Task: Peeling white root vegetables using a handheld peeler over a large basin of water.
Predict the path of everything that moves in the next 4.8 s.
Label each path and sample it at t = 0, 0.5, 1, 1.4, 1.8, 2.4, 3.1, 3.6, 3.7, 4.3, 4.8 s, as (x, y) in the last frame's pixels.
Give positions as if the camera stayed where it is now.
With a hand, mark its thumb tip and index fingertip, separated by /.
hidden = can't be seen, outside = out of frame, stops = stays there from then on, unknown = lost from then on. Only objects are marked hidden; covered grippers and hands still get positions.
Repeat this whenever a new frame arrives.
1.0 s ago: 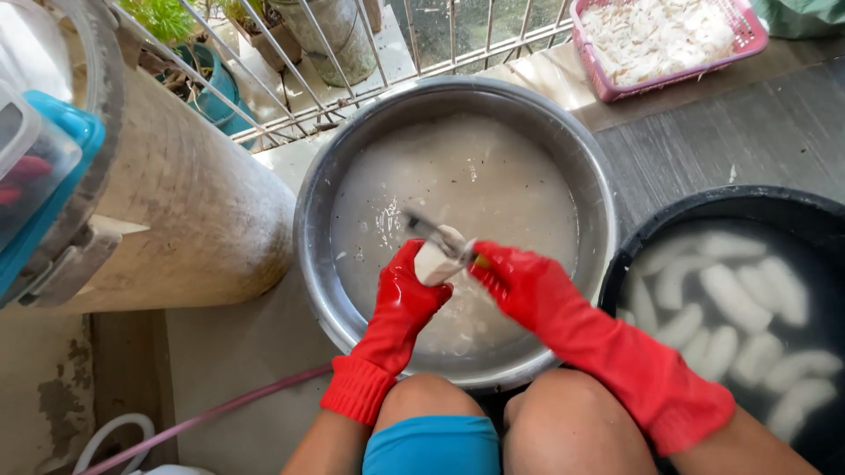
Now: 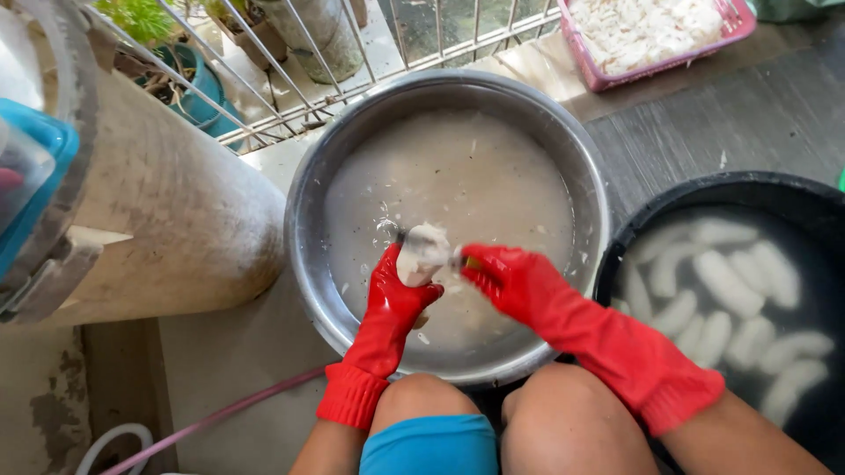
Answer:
white root vegetable: (420, 259) (423, 266) (442, 292) (447, 292) (436, 284) (433, 281) (389, 279) (429, 319) (431, 304) (449, 259) (446, 235)
yellow-handled metal peeler: (445, 253) (462, 266) (462, 274) (491, 232) (442, 287) (492, 235) (537, 259) (498, 277) (502, 269) (486, 217) (447, 248)
left hand: (452, 293)/(425, 253) (455, 290)/(432, 261) (450, 332)/(454, 301) (455, 338)/(455, 297) (450, 329)/(449, 288) (455, 312)/(449, 281) (402, 307)/(386, 288) (402, 332)/(420, 304) (396, 324)/(423, 293) (458, 291)/(451, 269) (451, 289)/(438, 255)
right hand: (471, 271)/(471, 255) (484, 286)/(483, 269) (486, 292)/(483, 273) (509, 254)/(511, 244) (470, 306)/(468, 281) (507, 260)/(510, 249) (533, 282)/(542, 281) (515, 292)/(520, 289) (504, 283)/(505, 282) (493, 247)/(498, 232) (479, 268)/(482, 249)

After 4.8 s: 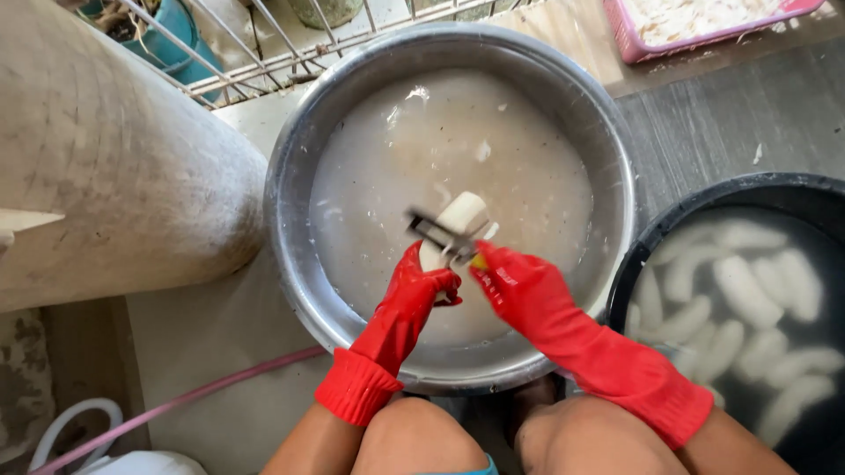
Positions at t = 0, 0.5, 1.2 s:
white root vegetable: (450, 228) (464, 247) (499, 222)
yellow-handled metal peeler: (450, 241) (510, 219) (547, 249)
left hand: (454, 293)/(439, 249) (429, 276)/(430, 246) (477, 248)/(476, 234)
right hand: (485, 266)/(489, 244) (519, 254)/(529, 240) (550, 284)/(561, 263)

